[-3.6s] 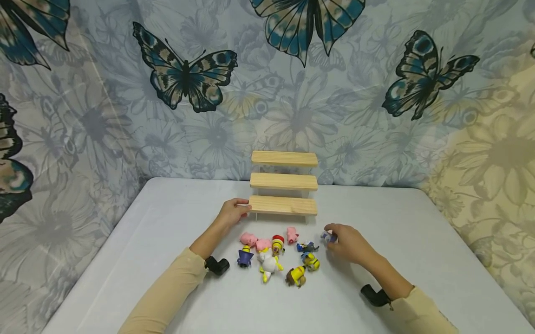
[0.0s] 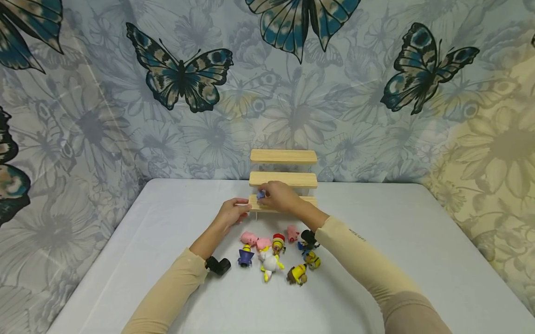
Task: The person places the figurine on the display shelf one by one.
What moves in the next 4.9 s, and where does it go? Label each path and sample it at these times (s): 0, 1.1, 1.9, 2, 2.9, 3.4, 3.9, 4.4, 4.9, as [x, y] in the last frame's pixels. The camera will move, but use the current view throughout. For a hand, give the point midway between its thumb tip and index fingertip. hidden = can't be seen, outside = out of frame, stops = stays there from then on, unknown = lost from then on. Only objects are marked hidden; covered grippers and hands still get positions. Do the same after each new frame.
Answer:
yellow and gray minion figurine: [312, 261] [312, 261] [312, 261] [311, 258] [311, 255] [313, 251] [312, 234] [307, 218] [300, 205]
right hand: [266, 197] [312, 230] [320, 266] [319, 267] [319, 263] [321, 255] [320, 236] [314, 220] [306, 207]

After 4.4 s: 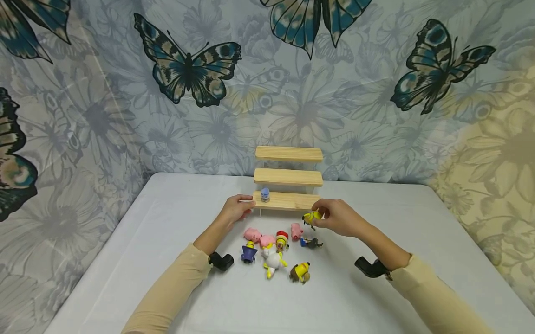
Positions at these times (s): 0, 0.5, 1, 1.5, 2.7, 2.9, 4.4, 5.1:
yellow and gray minion figurine: [312, 217] [305, 204] [299, 198] [293, 193] [279, 193] stops
right hand: [320, 219] [312, 206] [305, 199] [298, 194] [283, 193] [284, 194] [320, 225] [324, 241]

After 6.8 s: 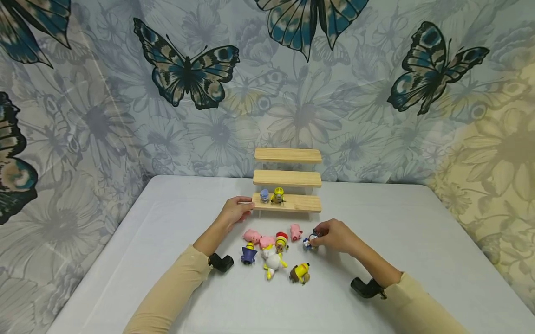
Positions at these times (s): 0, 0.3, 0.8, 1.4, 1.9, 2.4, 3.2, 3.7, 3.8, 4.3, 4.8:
dark blue and white figurine: [311, 241] [313, 232] [313, 223] [313, 211] [311, 203] [306, 200] [294, 197] stops
right hand: [319, 241] [320, 233] [320, 223] [319, 211] [317, 203] [312, 200] [299, 195] [297, 195] [297, 196] [298, 196] [311, 199]

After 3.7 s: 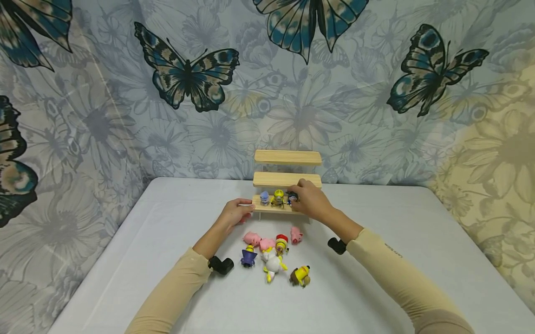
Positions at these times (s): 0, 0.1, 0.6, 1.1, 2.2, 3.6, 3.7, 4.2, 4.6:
right hand: [296, 197] [296, 198] [298, 198] [310, 201] [311, 263] [306, 282] [305, 283] [306, 290] [303, 281]

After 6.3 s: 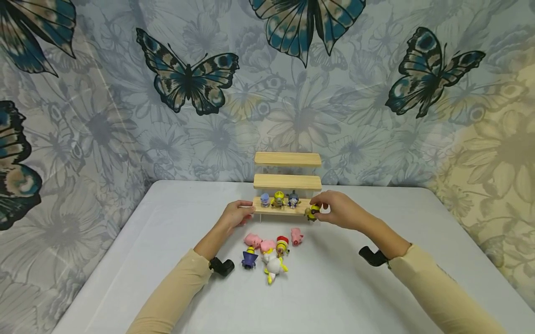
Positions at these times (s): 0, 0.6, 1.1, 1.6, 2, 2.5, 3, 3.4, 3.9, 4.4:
yellow and brown minion figurine: [313, 212] [313, 202] stops
right hand: [320, 212] [321, 201] [318, 199] [318, 199] [319, 195] [323, 202] [311, 227] [306, 235] [303, 236] [301, 238]

